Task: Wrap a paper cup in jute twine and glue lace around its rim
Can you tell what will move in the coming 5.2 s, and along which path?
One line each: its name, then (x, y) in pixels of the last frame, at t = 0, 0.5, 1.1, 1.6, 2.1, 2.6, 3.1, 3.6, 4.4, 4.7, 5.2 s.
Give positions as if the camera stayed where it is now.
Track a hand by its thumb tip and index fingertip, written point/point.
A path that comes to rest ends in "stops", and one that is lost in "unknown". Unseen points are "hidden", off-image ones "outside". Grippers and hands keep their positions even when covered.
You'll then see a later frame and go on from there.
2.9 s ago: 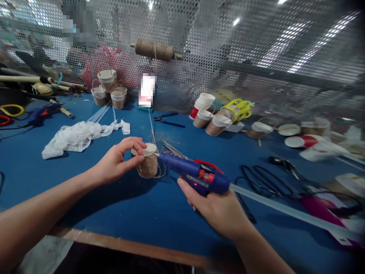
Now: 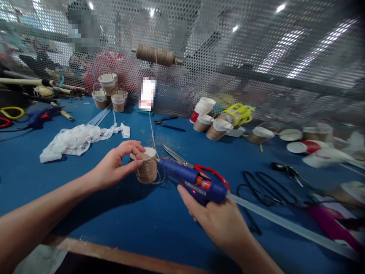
twine-wrapped paper cup: (146, 166) (146, 166) (149, 173) (148, 178) (148, 178) (145, 178) (147, 187) (144, 198) (146, 196) (145, 197) (146, 193)
blue hot glue gun: (193, 180) (193, 180) (212, 154) (202, 142) (186, 142) (195, 151) stops
jute twine strand: (152, 133) (152, 133) (152, 133) (152, 133) (152, 133) (150, 139) (157, 143) (158, 146) (155, 148) stops
left hand: (141, 160)/(139, 163) (142, 161)/(139, 163) (140, 160)/(136, 162) (140, 162)/(135, 163) (140, 161)/(135, 165) (141, 165)/(138, 167) (142, 174)/(140, 176) (143, 181)/(139, 183) (148, 186)/(146, 182) (148, 187)/(146, 184) (136, 145)/(129, 152)
right hand: (195, 195)/(173, 189) (185, 196)/(169, 193) (195, 160)/(195, 161) (198, 146)/(201, 146) (190, 143)/(193, 147) (162, 166)/(161, 172) (163, 171)/(166, 176) (161, 178)/(156, 180) (158, 182)/(155, 189) (158, 183)/(154, 191) (158, 182)/(155, 186)

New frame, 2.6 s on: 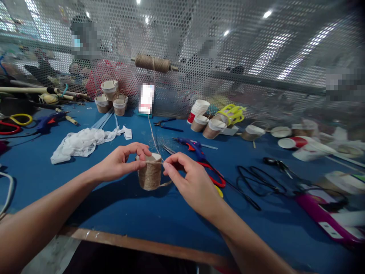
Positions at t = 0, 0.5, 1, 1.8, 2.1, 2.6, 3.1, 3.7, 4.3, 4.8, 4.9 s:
twine-wrapped paper cup: (150, 173) (152, 180) (150, 189) (151, 188) (151, 189) (152, 186) (152, 187) (151, 183) (147, 179) (141, 171) (141, 171)
jute twine strand: (153, 139) (160, 142) (161, 144) (158, 146) (158, 147) (158, 148) (158, 148) (157, 144) (165, 133) (146, 136) (146, 136)
left hand: (146, 162)/(143, 164) (147, 170)/(146, 171) (149, 175)/(145, 177) (153, 180)/(151, 176) (153, 181)/(151, 179) (141, 144)/(135, 151) (159, 183)/(156, 177) (154, 177)/(153, 178) (147, 166)/(144, 168) (141, 157)/(136, 157) (143, 159)/(138, 159)
right hand: (164, 162)/(164, 168) (166, 167)/(169, 170) (164, 172)/(160, 175) (162, 176)/(159, 182) (161, 177)/(159, 184) (162, 176)/(159, 180) (162, 176)/(159, 181) (160, 175)/(157, 180) (180, 151)/(173, 151) (182, 148)/(176, 136) (189, 154)/(183, 143)

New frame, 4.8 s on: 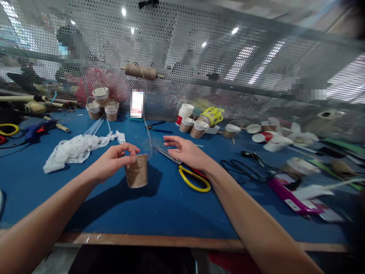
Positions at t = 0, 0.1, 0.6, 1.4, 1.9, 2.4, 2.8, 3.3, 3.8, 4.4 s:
twine-wrapped paper cup: (137, 171) (136, 172) (143, 177) (140, 167) (139, 169) (139, 175) (140, 187) (140, 191) (142, 184) (141, 179)
red and yellow handled scissors: (181, 164) (181, 164) (180, 165) (181, 182) (182, 180) (178, 180) (175, 176) (177, 177) (180, 167) (195, 175)
jute twine strand: (149, 135) (149, 135) (149, 135) (149, 135) (149, 135) (149, 135) (149, 135) (149, 135) (149, 135) (144, 144)
left hand: (136, 158)/(132, 159) (138, 160)/(133, 161) (143, 165)/(138, 164) (135, 153)/(133, 154) (137, 156)/(132, 156) (140, 164)/(137, 164) (141, 172)/(142, 167) (141, 175)/(142, 168) (141, 170)/(136, 170) (143, 172)/(139, 172)
right hand: (172, 148)/(166, 138) (178, 153)/(173, 144) (186, 177)/(183, 162) (177, 206)/(176, 176) (177, 201)/(180, 175) (174, 196)/(178, 173) (173, 192)/(174, 169) (176, 193)/(175, 169) (173, 178)/(179, 168) (151, 171)/(150, 164)

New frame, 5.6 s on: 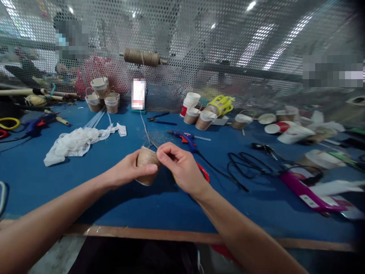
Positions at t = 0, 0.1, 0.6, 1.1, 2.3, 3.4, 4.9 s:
twine-wrapped paper cup: (147, 166) (146, 165) (146, 166) (145, 161) (138, 149) (137, 149) (139, 152)
blue hot glue gun: (188, 139) (188, 139) (188, 139) (185, 136) (185, 161) (189, 163) (187, 160)
jute twine strand: (147, 133) (146, 132) (147, 131) (144, 124) stops
left hand: (158, 164)/(154, 159) (162, 168)/(155, 160) (163, 170)/(155, 159) (157, 165)/(148, 153) (149, 153)/(136, 137) (149, 153)/(135, 136) (150, 153)/(139, 138)
right hand: (158, 152)/(160, 159) (157, 153)/(159, 161) (156, 153)/(159, 161) (183, 138)/(184, 136) (167, 166)/(169, 167) (175, 170)/(167, 168) (170, 164)/(166, 164)

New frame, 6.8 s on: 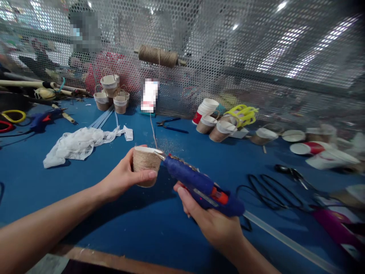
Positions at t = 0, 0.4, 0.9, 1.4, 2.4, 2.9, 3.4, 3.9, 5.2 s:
twine-wrapped paper cup: (147, 166) (146, 165) (145, 162) (132, 144) (146, 162) (158, 148) (163, 153) stops
blue hot glue gun: (203, 188) (199, 185) (204, 159) (205, 145) stops
red and yellow handled scissors: (175, 158) (175, 158) (175, 158) (175, 158) (189, 172) (195, 163) (197, 168) stops
white lace strip: hidden hidden hidden hidden hidden hidden hidden (106, 130) (143, 192)
left hand: (158, 171)/(149, 148) (157, 172)/(148, 147) (152, 167)/(149, 150) (144, 152)/(134, 135) (151, 176)/(148, 155) (161, 160)/(155, 139) (135, 141)/(135, 131) (114, 119)/(112, 128) (129, 182)/(126, 182)
right hand: (181, 189)/(176, 187) (181, 189)/(174, 186) (189, 167)/(184, 169) (201, 147)/(202, 146) (186, 172)/(185, 171) (185, 161)/(186, 159) (184, 158)/(182, 162) (186, 154)/(183, 160) (176, 189)/(176, 192)

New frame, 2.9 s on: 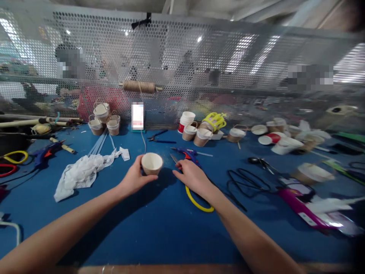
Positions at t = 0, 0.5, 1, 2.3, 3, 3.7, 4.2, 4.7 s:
white lace strip: hidden hidden (106, 156) (146, 205) (146, 206) (159, 201) (149, 200) (146, 200)
left hand: (156, 175)/(148, 156) (131, 160)/(131, 152) (113, 148)/(111, 155) (133, 200)/(130, 200) (101, 167)/(101, 168) (158, 208)/(152, 207) (141, 194)/(135, 196) (158, 181)/(149, 158)
right hand: (176, 171)/(177, 169) (174, 169)/(174, 172) (174, 167)/(174, 171) (173, 197)/(173, 200) (165, 195)/(166, 200) (165, 198)/(165, 199) (161, 200)/(161, 204) (187, 157)/(190, 154)

